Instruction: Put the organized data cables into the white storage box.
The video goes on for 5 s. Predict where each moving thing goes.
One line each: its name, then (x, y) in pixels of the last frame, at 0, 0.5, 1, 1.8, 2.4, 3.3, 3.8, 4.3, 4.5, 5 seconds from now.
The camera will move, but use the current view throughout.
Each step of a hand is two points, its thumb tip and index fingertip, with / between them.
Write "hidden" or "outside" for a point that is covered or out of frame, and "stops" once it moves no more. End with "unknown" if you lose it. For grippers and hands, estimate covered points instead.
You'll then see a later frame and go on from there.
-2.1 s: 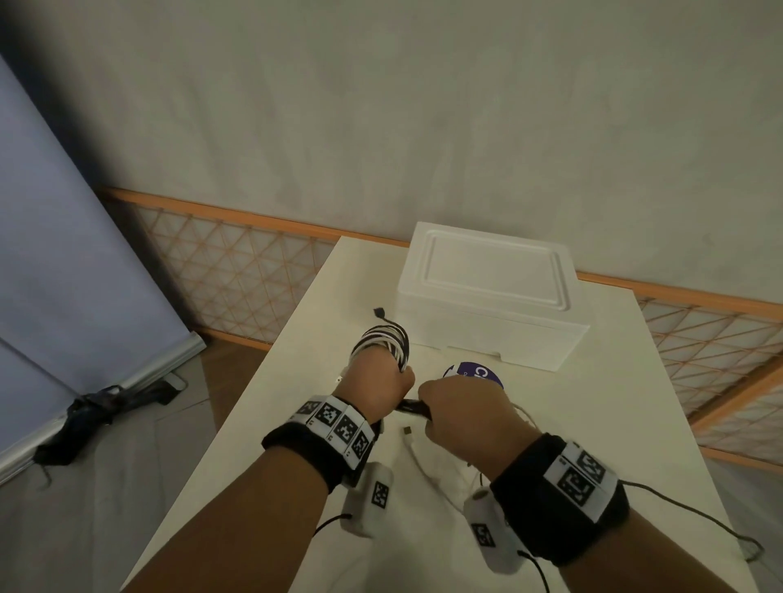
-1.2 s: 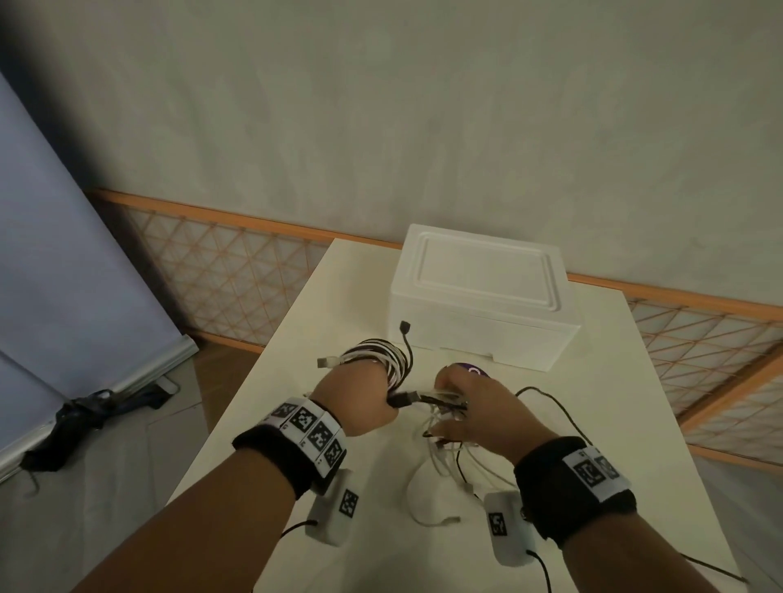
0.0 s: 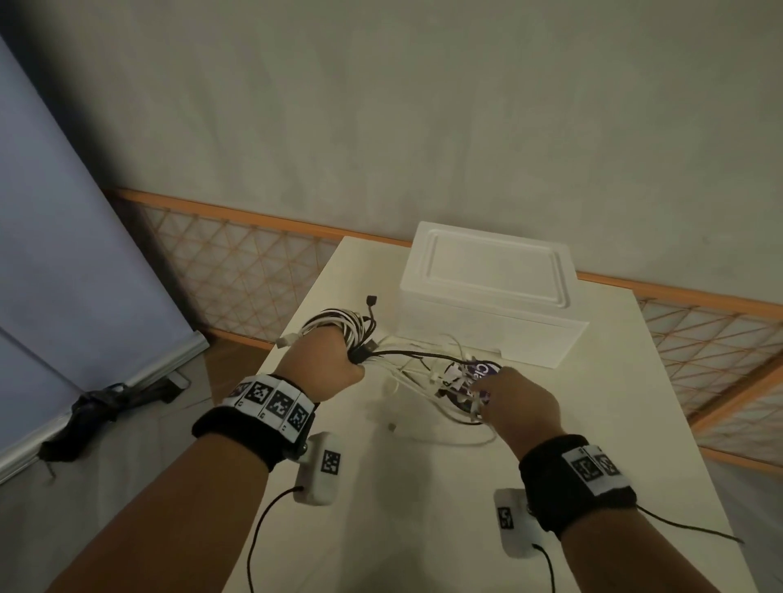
bundle of black and white data cables: (352, 336) (344, 318) (335, 301) (318, 272) (397, 329) (406, 378) (413, 365) (401, 358) (398, 357) (388, 363)
left hand: (360, 367)/(345, 357) (359, 354)/(344, 344) (342, 336)/(331, 329) (332, 307)/(315, 300) (398, 360)/(393, 355) (429, 418)/(446, 387) (447, 386)/(480, 359) (427, 358)/(453, 307) (426, 355)/(447, 301) (415, 361)/(450, 322)
right hand: (486, 400)/(468, 380) (465, 378)/(467, 380) (432, 414)/(438, 422) (500, 477)/(513, 467) (390, 377)/(398, 313) (425, 375)/(422, 343) (419, 308)/(398, 337) (415, 353)/(385, 335) (411, 399)/(381, 380) (469, 300)/(464, 295)

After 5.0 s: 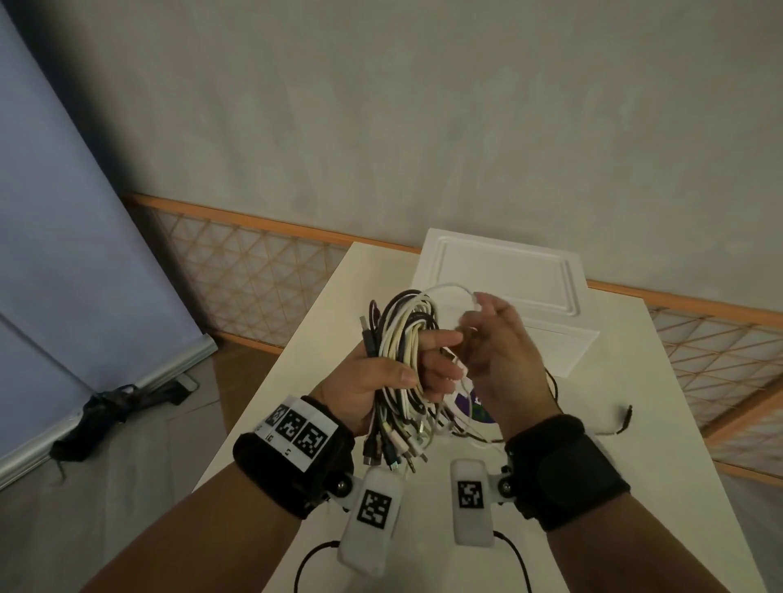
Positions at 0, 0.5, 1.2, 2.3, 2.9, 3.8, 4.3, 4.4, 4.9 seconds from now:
bundle of black and white data cables: (399, 369) (403, 369) (407, 364) (406, 362) (364, 361) (423, 403) (432, 410) (426, 407) (393, 360)
left hand: (427, 368)/(462, 330) (428, 364)/(463, 329) (431, 360)/(467, 335) (438, 371)/(445, 362) (385, 372)/(381, 373) (454, 418)/(449, 424) (460, 436)/(452, 434) (462, 423)/(449, 423) (410, 334)/(409, 342)
right hand: (480, 307)/(475, 302) (438, 336)/(425, 345) (445, 312)/(430, 290) (403, 395)/(395, 394) (421, 403)/(425, 400) (435, 353)/(414, 350) (429, 342)/(425, 373) (431, 332)/(417, 363) (419, 399)/(408, 388)

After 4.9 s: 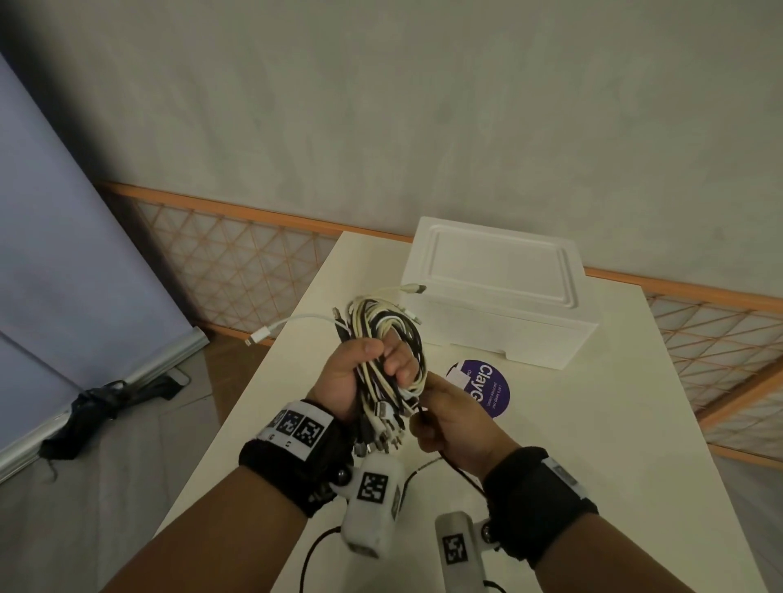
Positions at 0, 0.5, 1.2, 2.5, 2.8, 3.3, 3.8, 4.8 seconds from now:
bundle of black and white data cables: (382, 363) (364, 361) (397, 412) (393, 399) (389, 394) (371, 385) (366, 382) (367, 381)
left hand: (399, 338)/(398, 346) (396, 345)/(395, 365) (435, 372)/(435, 403) (425, 415)/(412, 414) (419, 404)/(408, 405) (382, 377)/(386, 376) (382, 355)/(404, 332) (401, 346)/(402, 346)
right hand: (411, 402)/(399, 391) (401, 412)/(413, 416) (413, 364)/(409, 368) (422, 357)/(420, 358) (424, 370)/(419, 373) (404, 418)/(415, 416) (394, 431)/(400, 422) (380, 414)/(385, 341)

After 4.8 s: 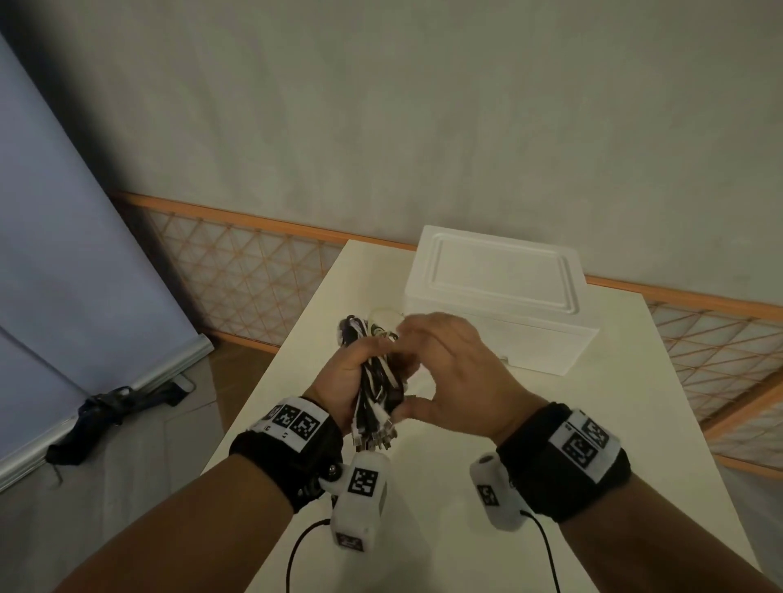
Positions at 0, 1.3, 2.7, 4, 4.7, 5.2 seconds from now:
bundle of black and white data cables: (373, 380) (401, 407) (422, 388) (389, 356) (377, 355) (398, 368)
left hand: (406, 347)/(407, 348) (433, 412)/(432, 407) (424, 391)/(435, 382) (384, 352)/(386, 346) (384, 353)/(384, 350) (397, 369)/(397, 370)
right hand: (386, 413)/(391, 342) (428, 389)/(398, 317) (407, 366)/(426, 347) (417, 366)/(401, 370) (409, 417)/(388, 395) (477, 362)/(456, 340)

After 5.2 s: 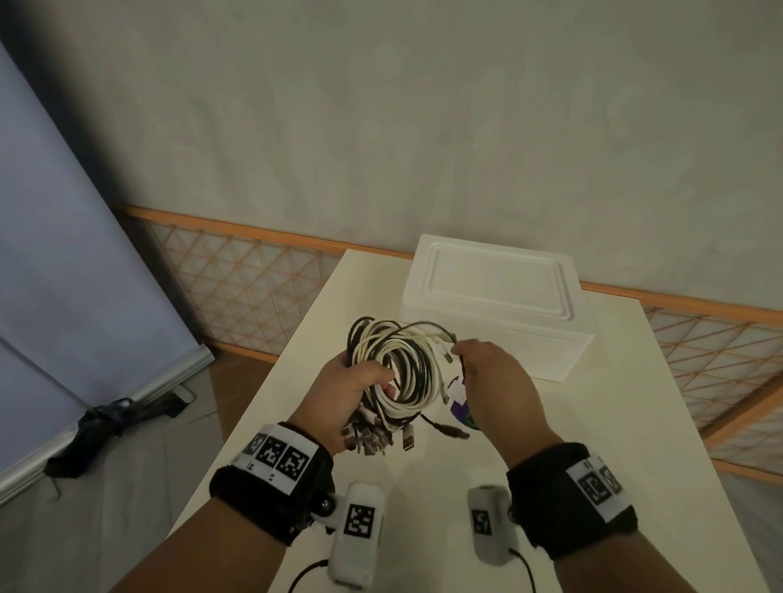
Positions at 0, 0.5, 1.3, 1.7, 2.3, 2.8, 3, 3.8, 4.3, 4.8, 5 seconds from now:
bundle of black and white data cables: (394, 375) (410, 399) (405, 397) (389, 363) (382, 365) (387, 366) (392, 364) (410, 401) (403, 375) (334, 384) (334, 381)
left hand: (392, 376)/(392, 377) (411, 412)/(423, 390) (402, 403)/(413, 393) (384, 357)/(385, 369) (384, 359)/(381, 366) (403, 354)/(405, 353) (415, 377)/(409, 362) (406, 391)/(413, 377) (400, 371)/(403, 364) (327, 384)/(332, 364) (324, 383)/(330, 367)
right hand: (472, 368)/(451, 347) (427, 378)/(427, 323) (428, 382)/(424, 378) (429, 381)/(426, 355) (410, 413)/(397, 397) (404, 391)/(399, 393) (392, 396)/(392, 401) (398, 339)/(411, 362) (398, 355)/(399, 351) (478, 346)/(478, 343) (482, 349)/(482, 348)

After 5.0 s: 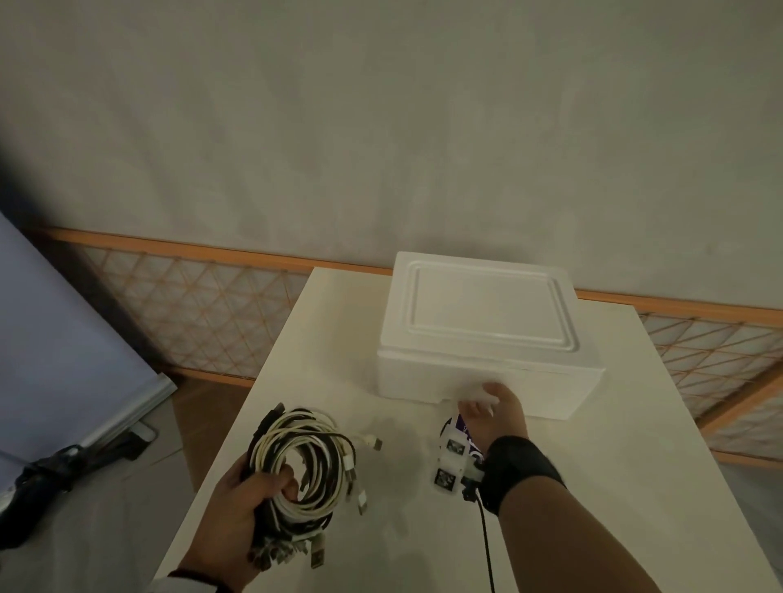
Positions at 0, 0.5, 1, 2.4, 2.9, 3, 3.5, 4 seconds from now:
bundle of black and white data cables: (300, 474) (354, 448) (427, 408) (424, 417) (421, 420) (421, 417) (444, 411) (444, 411)
white storage box drawer: (487, 385) (494, 470) (494, 470) (494, 470) (494, 470) (494, 470) (494, 470) (493, 452)
left hand: (287, 476)/(295, 453) (351, 450)/(353, 423) (422, 401)/(429, 369) (390, 502)/(408, 464) (400, 464)/(410, 461) (397, 468)/(407, 452) (370, 496)/(383, 496) (388, 467)/(396, 464)
right hand: (477, 391)/(477, 389) (466, 500)/(467, 505) (420, 394)/(428, 353) (418, 397)/(404, 381) (431, 445)/(401, 395) (433, 450)/(401, 394) (508, 370)/(515, 386) (589, 452)/(553, 462)

